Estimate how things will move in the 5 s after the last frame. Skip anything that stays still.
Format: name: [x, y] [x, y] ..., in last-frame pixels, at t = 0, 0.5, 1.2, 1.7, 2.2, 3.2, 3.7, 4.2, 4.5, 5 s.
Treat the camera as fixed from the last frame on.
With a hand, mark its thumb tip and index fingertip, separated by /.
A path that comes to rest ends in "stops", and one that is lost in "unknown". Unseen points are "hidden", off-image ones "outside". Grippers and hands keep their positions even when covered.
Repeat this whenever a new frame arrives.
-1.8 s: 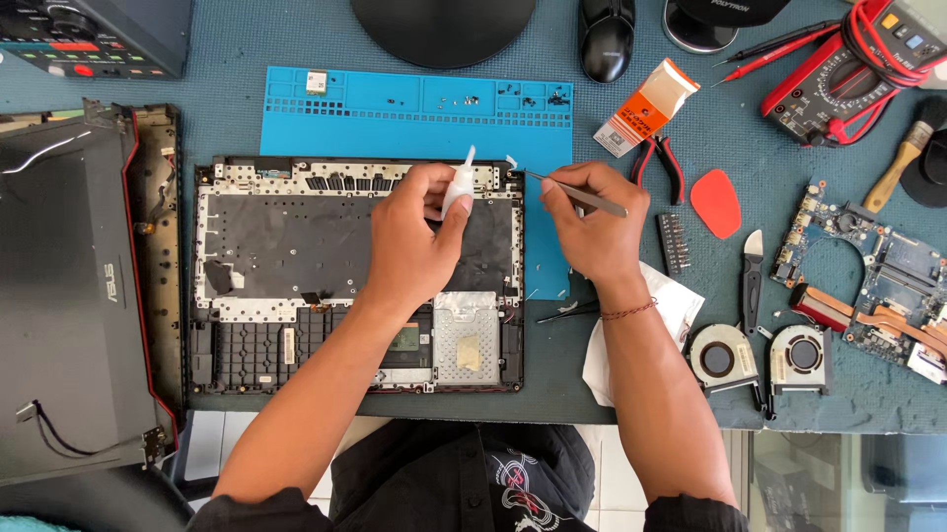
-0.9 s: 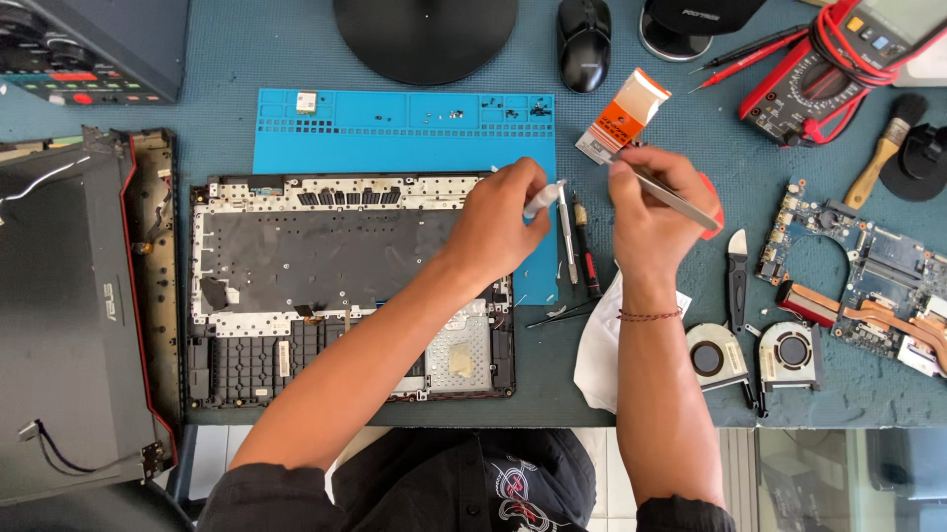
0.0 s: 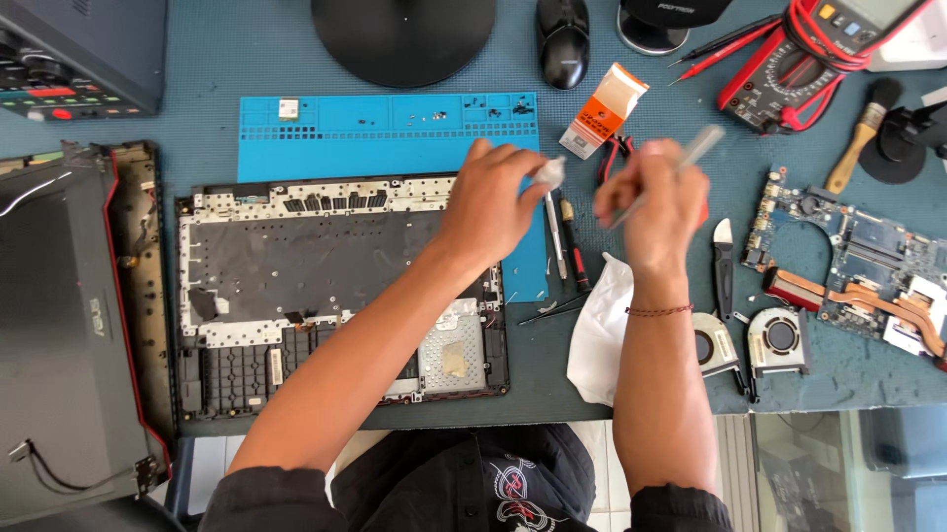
small white glue bottle: [549, 174] [594, 165] stops
metal tweezers: [667, 174] [708, 159] [517, 196] [509, 191] hidden hidden hidden hidden hidden hidden
laptop keyboard chassis: [340, 294] [340, 294] [340, 294] [337, 291] [333, 289] [316, 293] stops
left hand: [548, 187]/[548, 168] [586, 184]/[593, 152] [452, 198]/[449, 164] [456, 188]/[449, 168] [461, 176]/[447, 174] [471, 181]/[453, 205] [469, 184]/[453, 207] [466, 183]/[452, 209] [467, 185]/[452, 210] [468, 194]/[452, 209]
right hand: [646, 153]/[629, 184] [680, 140]/[663, 182] [516, 214]/[523, 199] [506, 199]/[510, 192] [511, 194]/[510, 189] [529, 213]/[527, 203] [528, 213]/[528, 202] [529, 215]/[525, 206] [527, 213]/[523, 203] [528, 208]/[523, 199]

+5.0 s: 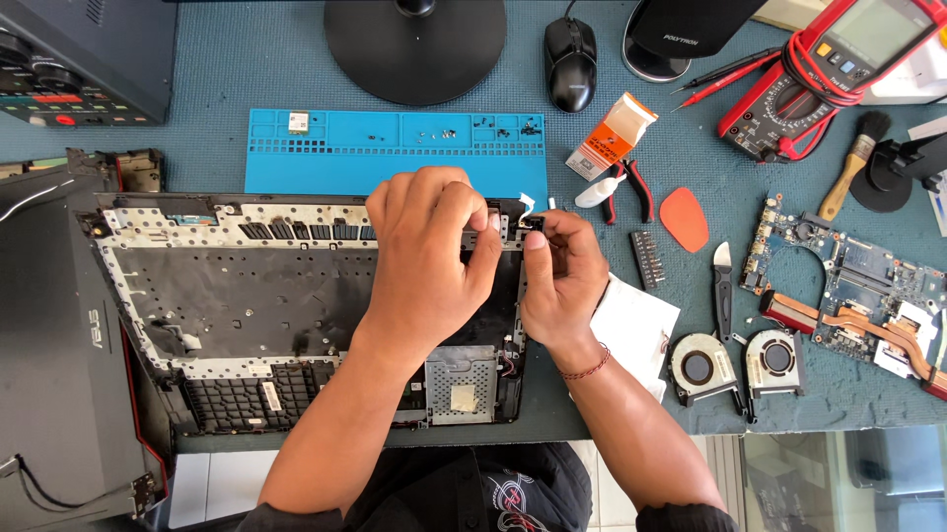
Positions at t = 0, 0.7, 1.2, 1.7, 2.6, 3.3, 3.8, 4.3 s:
metal tweezers: hidden [543, 241] hidden hidden [554, 247] [536, 246] [525, 246] [517, 265]
laptop keyboard chassis: [326, 313] [327, 315] [328, 320] [329, 317] [333, 317] [345, 309] stops
left hand: [488, 218]/[474, 234] [492, 225]/[480, 219] [496, 227]/[488, 212] [497, 225]/[490, 208] [501, 230]/[516, 221] [477, 218]/[479, 188] [477, 216]/[475, 200] [483, 236]/[486, 194]
right hand: [543, 232]/[538, 223] [531, 219]/[535, 212] [532, 219]/[534, 213] [528, 218]/[532, 212] [535, 222]/[536, 215] [502, 228]/[505, 213] [528, 269]/[538, 265] [555, 266]/[561, 266]

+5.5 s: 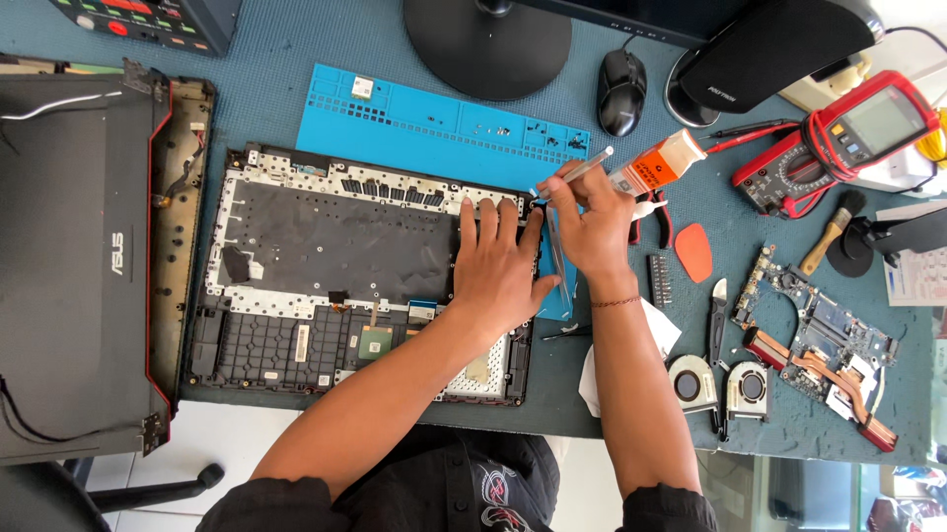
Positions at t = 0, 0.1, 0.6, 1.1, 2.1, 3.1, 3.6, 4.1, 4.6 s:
silver craft knife: [574, 173] [573, 172] [566, 176] [564, 177] [570, 179] [558, 179] [551, 186] [541, 186] [559, 183]
right hand: [550, 175]/[557, 175] [546, 177]/[555, 177] [543, 184]/[551, 184] [545, 183]/[553, 185] [550, 182]/[556, 185] [542, 185]/[548, 183] [533, 192]/[539, 188] [525, 192]/[534, 194] [542, 186]/[550, 186]

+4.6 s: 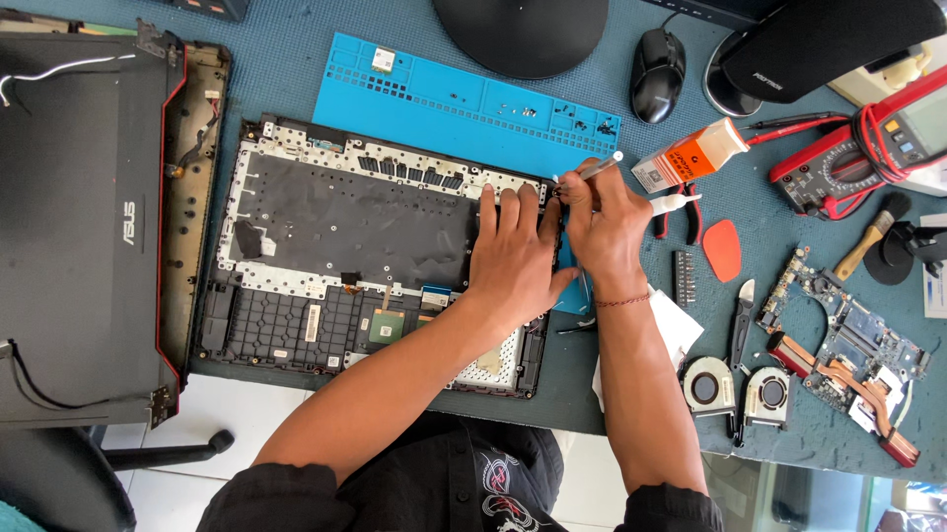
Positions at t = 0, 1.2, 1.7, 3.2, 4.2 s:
silver craft knife: [589, 171] [621, 170] [655, 181] [663, 178] [607, 173]
left hand: [574, 271]/[551, 203] [568, 274]/[552, 212] [549, 186]/[555, 183] [561, 180]/[554, 184] [568, 253]/[550, 212]
right hand: [568, 174]/[576, 174] [604, 166]/[603, 167] [643, 178]/[636, 176] [647, 172]/[641, 172] [583, 175]/[594, 173]

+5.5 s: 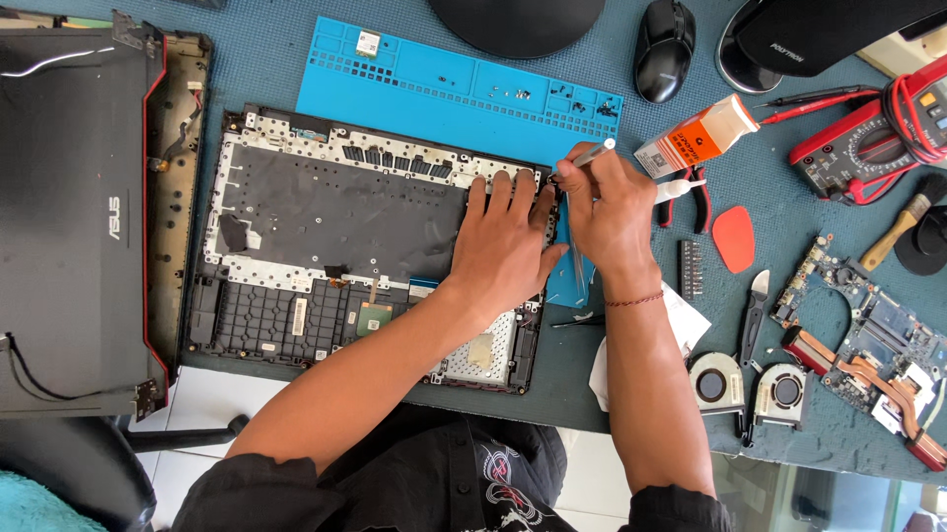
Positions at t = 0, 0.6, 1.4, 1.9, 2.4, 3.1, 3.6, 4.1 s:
silver craft knife: [583, 160] [581, 173] [584, 169] [573, 188] [599, 189] [600, 186] [585, 195] [600, 187]
right hand: [565, 161]/[572, 159] [564, 168]/[566, 172] [569, 169]/[572, 169] [552, 179]/[558, 177] [568, 175]/[572, 179] [565, 170]/[576, 178] [550, 178]/[556, 185] [560, 167]/[574, 177]

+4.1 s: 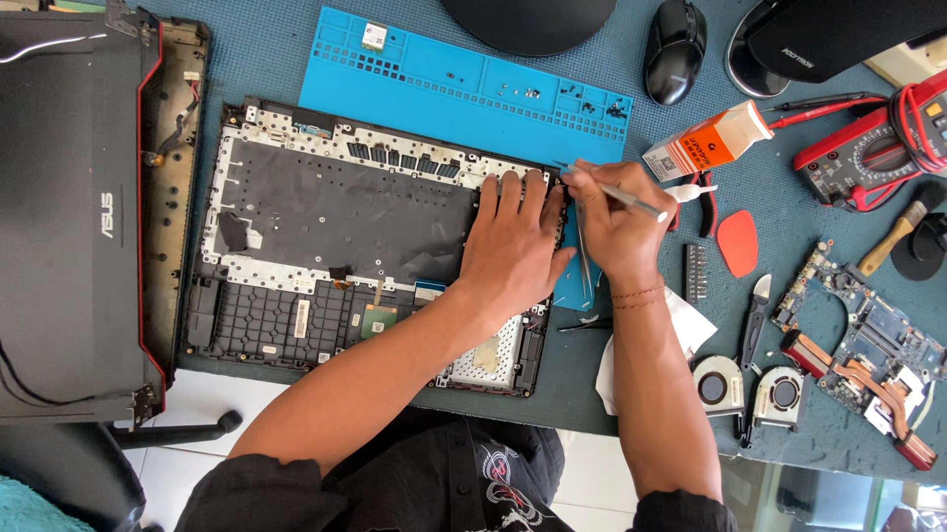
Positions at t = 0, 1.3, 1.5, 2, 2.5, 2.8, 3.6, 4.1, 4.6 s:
silver craft knife: [616, 192] [652, 194] [644, 198] [635, 200] [633, 193] [631, 192] [630, 197] [606, 211] [638, 211]
left hand: [570, 248]/[554, 191] [559, 203]/[559, 179] [556, 199]/[561, 180] [557, 262]/[558, 205] stops
right hand: [575, 171]/[589, 181] [614, 187]/[612, 187] [599, 192]/[604, 189] [595, 192]/[598, 184] [591, 188]/[595, 184] [593, 189]/[593, 185] [589, 188]/[592, 181] [579, 190]/[577, 185] [595, 194]/[598, 194]

